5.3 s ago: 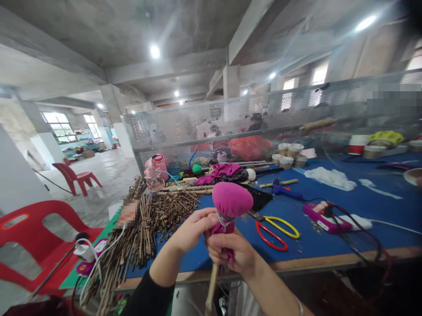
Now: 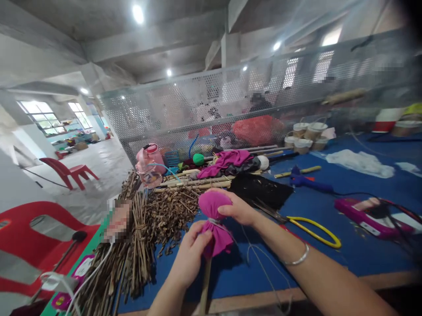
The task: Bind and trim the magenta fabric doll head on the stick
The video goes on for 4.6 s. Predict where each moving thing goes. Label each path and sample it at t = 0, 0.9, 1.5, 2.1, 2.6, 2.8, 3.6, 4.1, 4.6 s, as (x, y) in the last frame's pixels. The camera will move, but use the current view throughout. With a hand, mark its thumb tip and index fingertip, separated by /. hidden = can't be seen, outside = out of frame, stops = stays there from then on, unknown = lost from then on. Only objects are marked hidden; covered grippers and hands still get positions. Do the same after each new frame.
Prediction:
magenta fabric doll head on a stick: (215, 219) (198, 212) (205, 214) (208, 216) (205, 214) (208, 216) (230, 245) (223, 239) (229, 255)
red and yellow handled scissors: (300, 226) (300, 226) (292, 227) (339, 235) stops
thin grey string: (252, 248) (207, 215) (245, 241) (245, 238) (242, 227) (253, 250) (264, 267) (252, 264) (260, 283)
left hand: (211, 227)/(213, 221) (206, 214)/(204, 216) (213, 218)/(208, 220) (216, 220)/(211, 220) (214, 223)/(210, 221) (214, 228)/(211, 219) (244, 280)/(236, 268) (237, 259)/(231, 250) (248, 288)/(238, 276)
right hand: (217, 211)/(206, 192) (210, 221)/(215, 228) (290, 233)/(286, 220) (291, 213)/(287, 209) (228, 203)/(228, 204) (222, 201)/(212, 216) (228, 231)/(238, 233) (264, 278)/(306, 292) (272, 225)/(287, 245)

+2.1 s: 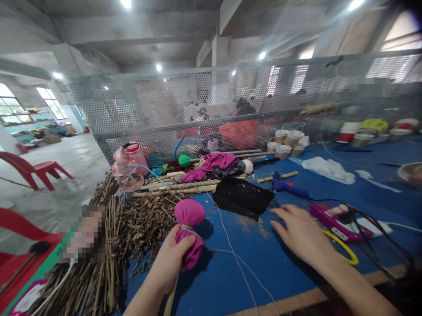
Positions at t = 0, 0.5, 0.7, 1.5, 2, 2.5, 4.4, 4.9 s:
magenta fabric doll head on a stick: (189, 228) (187, 227) (189, 229) (211, 271) (205, 258) (209, 285) hidden hidden
thin grey string: (228, 253) (226, 236) (235, 267) (247, 292) (235, 307) (242, 312) (242, 239) (214, 211)
left hand: (198, 233)/(193, 232) (195, 238)/(191, 234) (195, 245)/(192, 233) outside/(217, 299) (219, 282)/(212, 271) outside/(218, 309) unknown
right hand: (272, 220)/(269, 215) (212, 210)/(212, 211) (206, 211)/(195, 227) (210, 251)/(221, 249) outside (257, 243)/(271, 263) (208, 193)/(213, 197) (186, 144)/(185, 146)

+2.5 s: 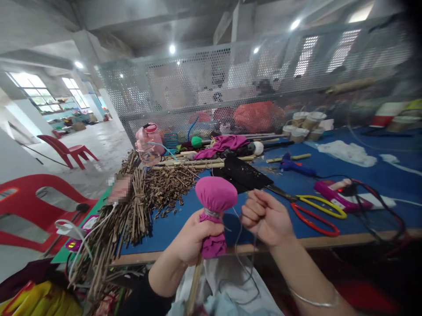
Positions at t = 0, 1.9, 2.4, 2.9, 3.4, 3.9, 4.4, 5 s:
magenta fabric doll head on a stick: (214, 211) hidden hidden (158, 187) (192, 177) (205, 186) (206, 179) (212, 175)
thin grey string: (237, 233) (245, 201) (222, 181) (228, 141) (228, 198) (226, 203) (231, 205) (231, 207)
right hand: (253, 190)/(264, 208) (218, 165)/(222, 168) (200, 122)/(199, 125) (229, 48)/(234, 58) (214, 214)/(213, 218) (225, 204)/(241, 219) (273, 200)/(269, 171) (208, 174)/(211, 156)

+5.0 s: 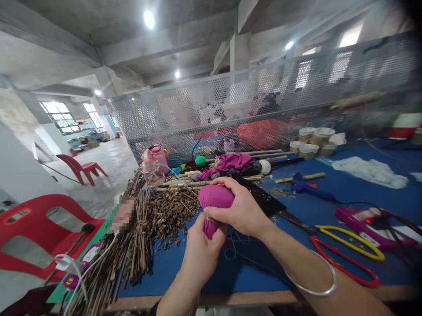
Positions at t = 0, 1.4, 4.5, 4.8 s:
magenta fabric doll head on a stick: (214, 207) (198, 214) (233, 269) (218, 261)
thin grey string: (236, 246) (213, 226) (266, 294) outside
left hand: (222, 225)/(220, 224) (209, 241)/(206, 228) (246, 297)/(236, 283) (231, 280)/(226, 275)
right hand: (209, 208)/(212, 186) (207, 234)/(211, 239) outside outside

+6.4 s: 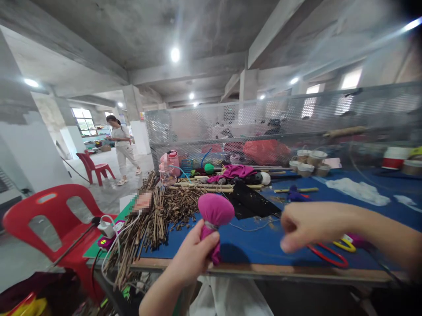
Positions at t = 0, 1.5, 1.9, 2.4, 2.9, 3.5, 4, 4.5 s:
magenta fabric doll head on a stick: (214, 221) (269, 270) (230, 219) (227, 221) (263, 268) (228, 215) (226, 218) (271, 273)
thin grey string: (251, 229) hidden (245, 245) (246, 234) (256, 273) (247, 227) (245, 235) (259, 276)
left hand: (226, 241)/(224, 235) (259, 281)/(265, 294) (233, 231)/(232, 238) (226, 231)/(225, 242) (250, 274)/(249, 290) (225, 227)/(225, 237) (223, 228)/(221, 237) (256, 278)/(251, 292)

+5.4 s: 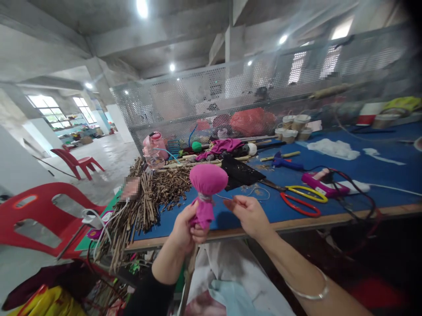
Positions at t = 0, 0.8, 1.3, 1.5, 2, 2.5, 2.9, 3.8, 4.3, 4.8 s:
magenta fabric doll head on a stick: (207, 191) (208, 165) (211, 164) (210, 164) (201, 169) (252, 132) (243, 197) (230, 205) (227, 206) (242, 230)
thin grey string: (223, 198) (238, 199) (235, 194) (233, 195) (223, 192) (239, 191) (230, 191) (231, 217) (231, 221) (230, 233)
left hand: (199, 196)/(207, 208) (205, 170)/(210, 177) (208, 161)/(211, 171) (208, 164)/(210, 175) (195, 167)/(203, 181) (248, 137)/(244, 149) (240, 204)/(237, 206) (225, 216)/(227, 211) (223, 219)/(224, 213) (235, 241)/(235, 244)
right hand: (223, 198)/(242, 211) (215, 166)/(222, 174) (216, 167)/(222, 175) (215, 168)/(221, 176) (213, 181)/(215, 186) (224, 135)/(219, 129) (234, 172)/(232, 171) (237, 220)/(237, 226) (239, 224)/(243, 230) (231, 222)/(236, 220)

